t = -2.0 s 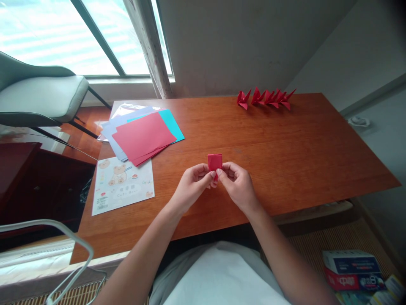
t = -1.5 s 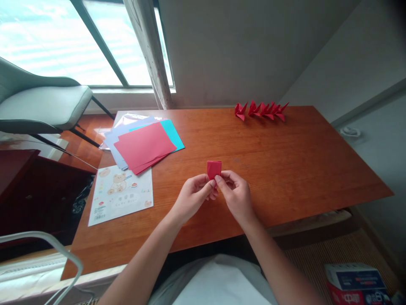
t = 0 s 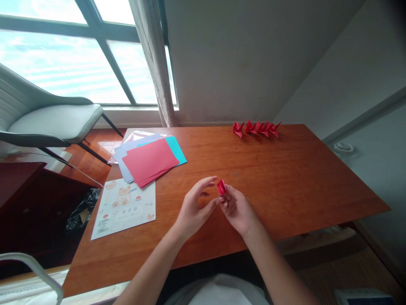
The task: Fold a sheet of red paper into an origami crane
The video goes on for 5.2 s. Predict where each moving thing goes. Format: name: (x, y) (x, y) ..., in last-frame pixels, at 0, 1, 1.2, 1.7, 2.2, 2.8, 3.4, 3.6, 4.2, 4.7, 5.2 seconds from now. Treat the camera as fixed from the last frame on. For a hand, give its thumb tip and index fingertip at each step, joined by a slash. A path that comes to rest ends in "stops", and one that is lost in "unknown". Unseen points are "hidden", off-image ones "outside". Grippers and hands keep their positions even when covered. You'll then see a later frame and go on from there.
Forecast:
red folded origami paper: (221, 188) (216, 185) (216, 186) (216, 189) (220, 186) (214, 191) (216, 193) (216, 192) (215, 189) (211, 190) (218, 198)
left hand: (220, 199)/(218, 180) (217, 194)/(213, 199) (217, 194)/(214, 200) (216, 191)/(211, 202) (211, 186)/(210, 196) (213, 188)/(215, 189) (217, 191)/(216, 189) (218, 195)/(216, 189) (215, 197)/(216, 185) (210, 197)/(216, 187) (216, 199)/(214, 209)
right hand: (225, 185)/(223, 186) (216, 194)/(214, 197) (217, 195)/(216, 202) (217, 193)/(217, 203) (221, 193)/(221, 192) (219, 201)/(214, 190) (225, 194)/(215, 191) (222, 195)/(216, 189) (221, 199)/(215, 188) (222, 193)/(214, 188) (222, 197)/(220, 203)

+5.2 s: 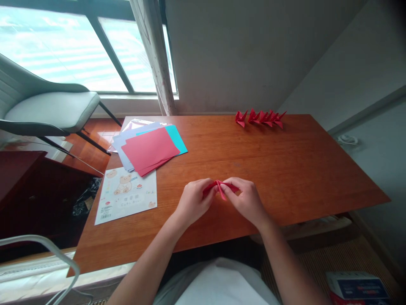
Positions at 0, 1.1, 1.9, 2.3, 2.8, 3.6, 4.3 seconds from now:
red folded origami paper: (219, 187) (219, 184) (218, 184) (218, 182) (214, 178) (210, 173) (215, 177)
left hand: (217, 188)/(214, 197) (216, 184)/(215, 185) (221, 186)/(221, 182) (218, 182)/(215, 184) (214, 177)/(209, 169) (215, 180)/(214, 179) (221, 183)/(220, 182)
right hand: (222, 186)/(220, 192) (225, 184)/(224, 186) (224, 180)/(221, 177) (224, 178)/(223, 178) (221, 180)/(220, 180) (218, 187)/(210, 182) (224, 182)/(221, 177)

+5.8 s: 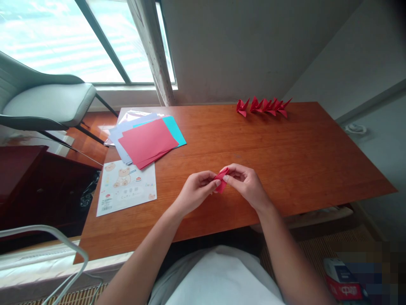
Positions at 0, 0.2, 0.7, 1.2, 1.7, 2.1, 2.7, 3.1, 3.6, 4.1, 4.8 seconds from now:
red folded origami paper: (220, 180) (222, 181) (223, 182) (219, 179) (217, 174) (217, 169) (216, 167) (216, 168) (210, 165) stops
left hand: (224, 182)/(223, 185) (224, 182)/(223, 186) (224, 183)/(222, 188) (228, 186)/(224, 190) (222, 177)/(221, 184) (218, 174)/(221, 173) (213, 175)/(215, 173) (220, 176)/(215, 173) (215, 173)/(210, 174) (214, 176)/(213, 175) (217, 176)/(213, 174)
right hand: (223, 177)/(222, 175) (225, 177)/(223, 173) (226, 171)/(225, 175) (219, 174)/(223, 177) (219, 165)/(219, 168) (222, 166)/(221, 168) (221, 168)/(215, 162) (219, 172)/(222, 171) (214, 171)/(216, 171) (215, 173)/(216, 175) (217, 170)/(218, 175)

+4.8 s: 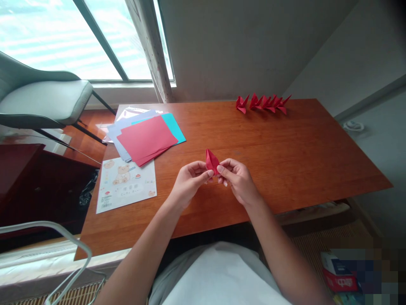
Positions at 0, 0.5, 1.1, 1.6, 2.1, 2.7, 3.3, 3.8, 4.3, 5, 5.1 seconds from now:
red folded origami paper: (212, 163) (212, 162) (213, 165) (213, 164) (208, 166) (208, 169) (210, 174) (210, 174) (206, 174) (212, 174) (214, 174)
left hand: (216, 172)/(212, 171) (217, 171)/(214, 170) (210, 172)/(214, 166) (212, 166)/(213, 164) (211, 168)/(209, 161) (212, 166)/(212, 164) (214, 175)/(212, 175) (214, 177)/(212, 177) (210, 176)/(208, 178) (213, 173)/(213, 177) (213, 173)/(214, 175)
right hand: (217, 167)/(218, 171) (217, 167)/(219, 170) (213, 168)/(214, 160) (219, 171)/(209, 158) (218, 174)/(206, 163) (207, 181)/(208, 163) (211, 183)/(213, 173) (215, 180)/(213, 175) (214, 176)/(209, 174) (219, 174)/(216, 174) (220, 172)/(216, 174)

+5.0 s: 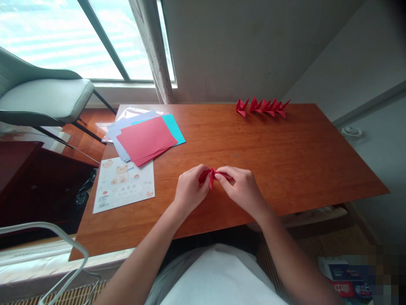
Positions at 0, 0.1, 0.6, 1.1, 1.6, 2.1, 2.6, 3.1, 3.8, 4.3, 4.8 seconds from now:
red folded origami paper: (211, 176) (213, 176) (216, 176) (217, 176) (218, 169) (216, 168) (218, 164) stops
left hand: (212, 175)/(211, 178) (212, 175)/(213, 177) (219, 176)/(214, 185) (212, 174)/(207, 185) (208, 170)/(202, 182) (206, 168)/(202, 177) (202, 161)/(204, 163) stops
right hand: (218, 176)/(215, 176) (219, 174)/(215, 176) (219, 172)/(219, 181) (225, 169)/(225, 181) (232, 161)/(233, 180) (233, 166)/(231, 176) (237, 164)/(236, 163) (232, 159)/(229, 162) (233, 156)/(232, 163) (234, 157)/(233, 164) (234, 157)/(234, 161)

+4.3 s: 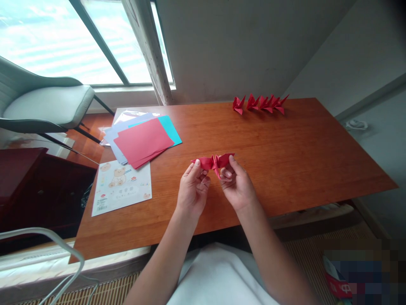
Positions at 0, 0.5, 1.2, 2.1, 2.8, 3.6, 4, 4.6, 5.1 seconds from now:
red folded origami paper: (215, 164) (215, 161) (212, 172) (216, 168) (216, 164) (213, 166) (214, 177) (215, 171) (217, 178)
left hand: (200, 160)/(200, 163) (199, 160)/(198, 163) (206, 172)/(205, 169) (209, 163)/(208, 178) (208, 163)/(208, 177) (205, 164)/(205, 179) (209, 171)/(203, 186) (207, 169)/(204, 183) (210, 172)/(205, 187)
right hand: (229, 157)/(229, 163) (229, 156)/(230, 160) (220, 169)/(218, 168) (222, 162)/(221, 170) (224, 161)/(223, 167) (223, 160)/(220, 169) (221, 168)/(221, 178) (224, 165)/(223, 174) (224, 170)/(225, 178)

